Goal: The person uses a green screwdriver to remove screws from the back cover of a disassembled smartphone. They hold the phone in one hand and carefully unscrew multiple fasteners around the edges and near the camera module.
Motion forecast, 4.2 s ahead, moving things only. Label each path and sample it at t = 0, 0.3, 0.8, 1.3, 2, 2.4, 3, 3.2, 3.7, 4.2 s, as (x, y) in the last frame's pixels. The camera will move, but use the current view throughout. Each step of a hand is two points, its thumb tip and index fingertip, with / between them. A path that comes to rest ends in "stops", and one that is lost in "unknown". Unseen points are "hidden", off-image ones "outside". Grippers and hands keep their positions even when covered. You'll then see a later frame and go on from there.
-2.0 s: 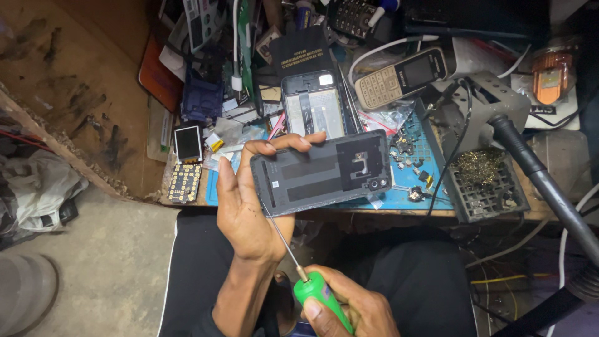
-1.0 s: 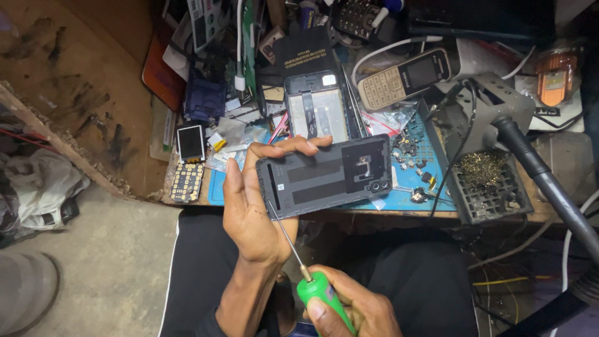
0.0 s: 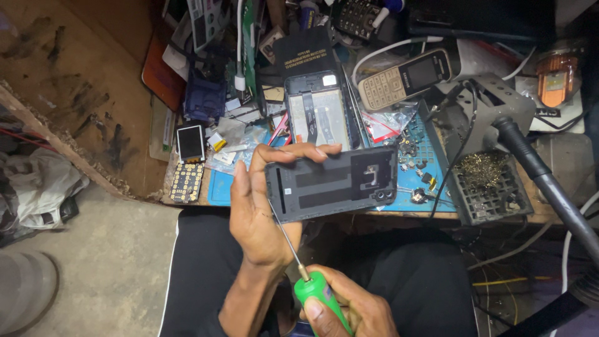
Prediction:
dark gray phone back cover: (332, 183) (329, 183) (317, 180) (322, 184) (329, 189) (331, 193) (334, 196) (334, 197) (336, 199) (340, 202)
left hand: (236, 163)/(290, 167) (230, 164)/(284, 164) (216, 162)/(272, 159) (224, 163)/(274, 166) (234, 163)/(285, 169) (242, 171)/(288, 172) (236, 168)/(293, 169) (237, 168)/(293, 170) (244, 170)/(293, 174) (253, 174)/(298, 178)
right hand: (312, 304)/(306, 269) (312, 306)/(306, 272) (309, 306)/(302, 274) (310, 304)/(304, 271) (313, 303)/(307, 269) (314, 300)/(308, 267) (312, 303)/(308, 271) (314, 303)/(310, 270) (315, 301)/(313, 268) (320, 299)/(319, 268)

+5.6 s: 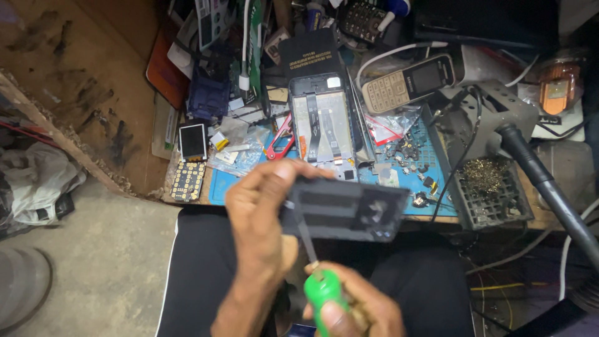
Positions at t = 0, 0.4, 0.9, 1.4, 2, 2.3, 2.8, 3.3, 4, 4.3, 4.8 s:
dark gray phone back cover: (343, 210) (329, 216) (325, 227) (323, 235) (321, 233) (315, 231) (338, 222) (324, 215) stops
green screwdriver: (324, 288) (411, 276) (362, 267) (360, 271) (354, 269) (353, 275) (366, 268) (371, 264) (356, 267) stops
left hand: (285, 170)/(301, 172) (261, 165)/(295, 170) (307, 175)/(320, 176) (320, 189)/(328, 186) (305, 186)/(310, 186) (256, 163)/(268, 168) (284, 169)/(357, 144) (283, 159)/(351, 145) (284, 162)/(358, 152) stops
right hand: (328, 306)/(319, 272) (402, 297)/(409, 242) (356, 283)/(359, 248) (353, 289)/(359, 251) (348, 286)/(353, 250) (346, 291)/(352, 254) (371, 289)/(358, 251) (365, 276)/(371, 238) (355, 285)/(356, 242) (352, 284)/(353, 244) (350, 280)/(354, 245)

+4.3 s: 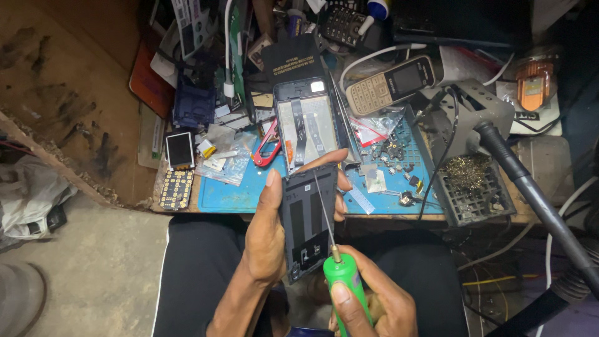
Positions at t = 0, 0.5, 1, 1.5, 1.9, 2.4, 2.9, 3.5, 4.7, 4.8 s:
left hand: (266, 167)/(340, 154) (267, 170)/(339, 154) (272, 171)/(339, 154) (266, 170)/(336, 153) (272, 173)/(337, 152) (269, 177)/(334, 153) (269, 178)/(333, 152) (266, 177)/(333, 151) (256, 176)/(331, 158) (257, 176)/(331, 158)

